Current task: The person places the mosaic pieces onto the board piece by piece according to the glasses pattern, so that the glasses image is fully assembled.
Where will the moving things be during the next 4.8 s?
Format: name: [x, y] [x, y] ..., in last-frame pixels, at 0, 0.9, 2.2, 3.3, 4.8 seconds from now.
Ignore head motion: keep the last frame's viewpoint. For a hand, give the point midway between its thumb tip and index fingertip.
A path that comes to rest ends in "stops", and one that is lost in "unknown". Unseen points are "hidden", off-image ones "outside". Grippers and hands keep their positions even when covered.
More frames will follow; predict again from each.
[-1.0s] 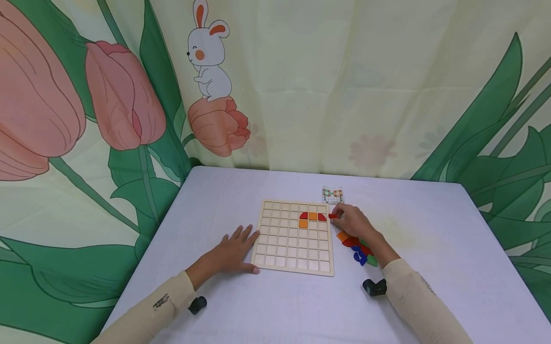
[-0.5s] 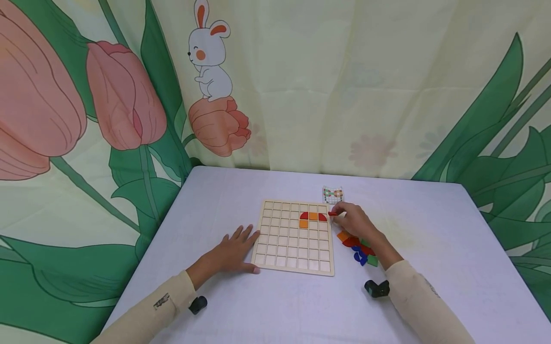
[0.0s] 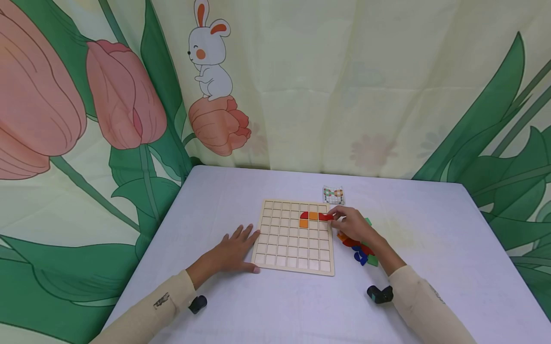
red quarter-circle mosaic piece: [328, 217] [320, 225] [305, 232] stops
right hand: [332, 220] [324, 228] [309, 235] [314, 231] [355, 234]

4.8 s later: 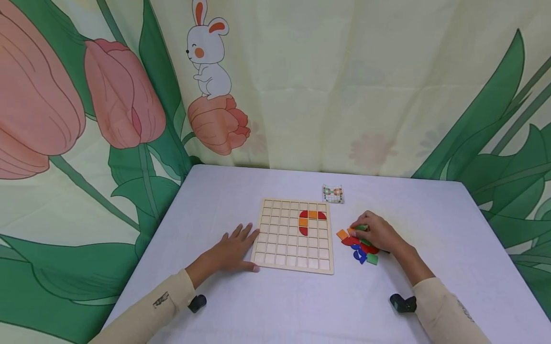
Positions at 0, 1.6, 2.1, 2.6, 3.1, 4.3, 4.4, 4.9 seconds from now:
orange square mosaic piece: [352, 231] [350, 231] [345, 233] [338, 234] [329, 233] [317, 230] [317, 230] [313, 232]
right hand: [354, 233] [351, 232] [346, 235] [341, 236] [334, 235] [321, 233] [320, 232] [317, 234]

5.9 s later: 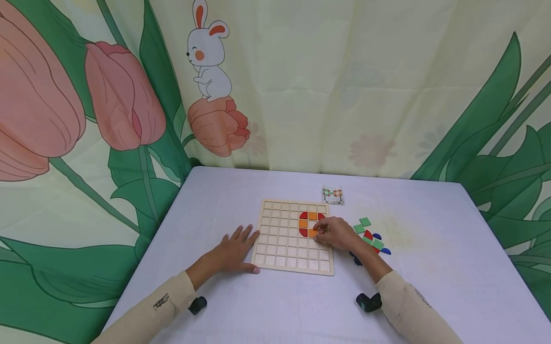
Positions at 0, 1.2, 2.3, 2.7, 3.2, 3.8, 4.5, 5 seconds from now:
red quarter-circle mosaic piece: [368, 234] hidden [370, 233] [370, 231] [363, 229] [354, 232] [342, 232] [333, 232]
right hand: [317, 236] [362, 227] [370, 235] [368, 234] [361, 234] [352, 235] [341, 236] [334, 234]

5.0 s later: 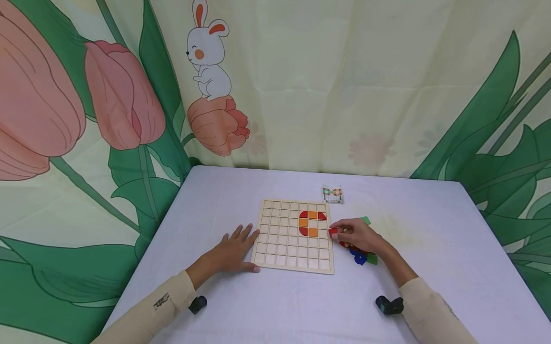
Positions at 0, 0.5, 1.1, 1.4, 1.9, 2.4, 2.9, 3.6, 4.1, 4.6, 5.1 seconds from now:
red quarter-circle mosaic piece: [333, 231] [323, 231] stops
right hand: [334, 233] [324, 235] [322, 235] [321, 235] [322, 235] [322, 235] [329, 229] [344, 234] stops

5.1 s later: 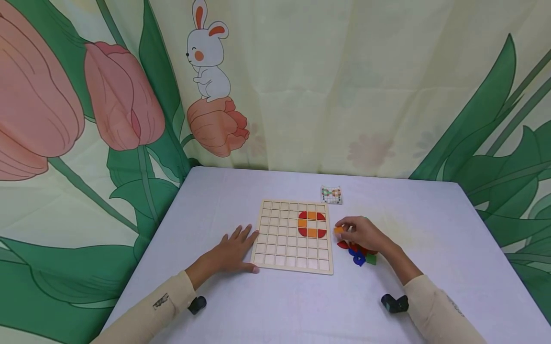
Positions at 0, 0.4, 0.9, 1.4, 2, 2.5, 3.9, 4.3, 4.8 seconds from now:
orange square mosaic piece: [338, 230] [333, 228] [327, 224] [323, 223] stops
right hand: [339, 233] [335, 229] [330, 226] [326, 224] [324, 226] [325, 225] [339, 219] [361, 224] [380, 236]

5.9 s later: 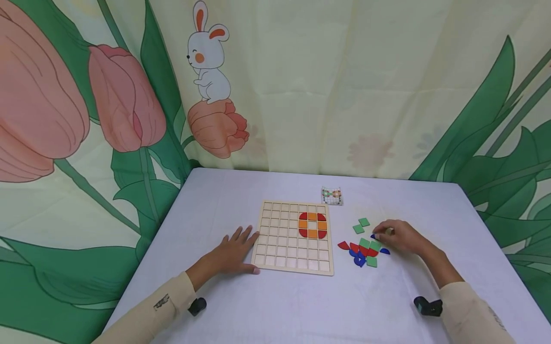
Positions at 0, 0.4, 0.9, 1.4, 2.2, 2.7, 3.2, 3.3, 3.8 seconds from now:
blue mosaic piece: [374, 236] [374, 236] [374, 234] [365, 233] [337, 235] [324, 241] stops
right hand: [377, 238] [377, 239] [375, 235] [364, 235] [338, 238] [324, 245] stops

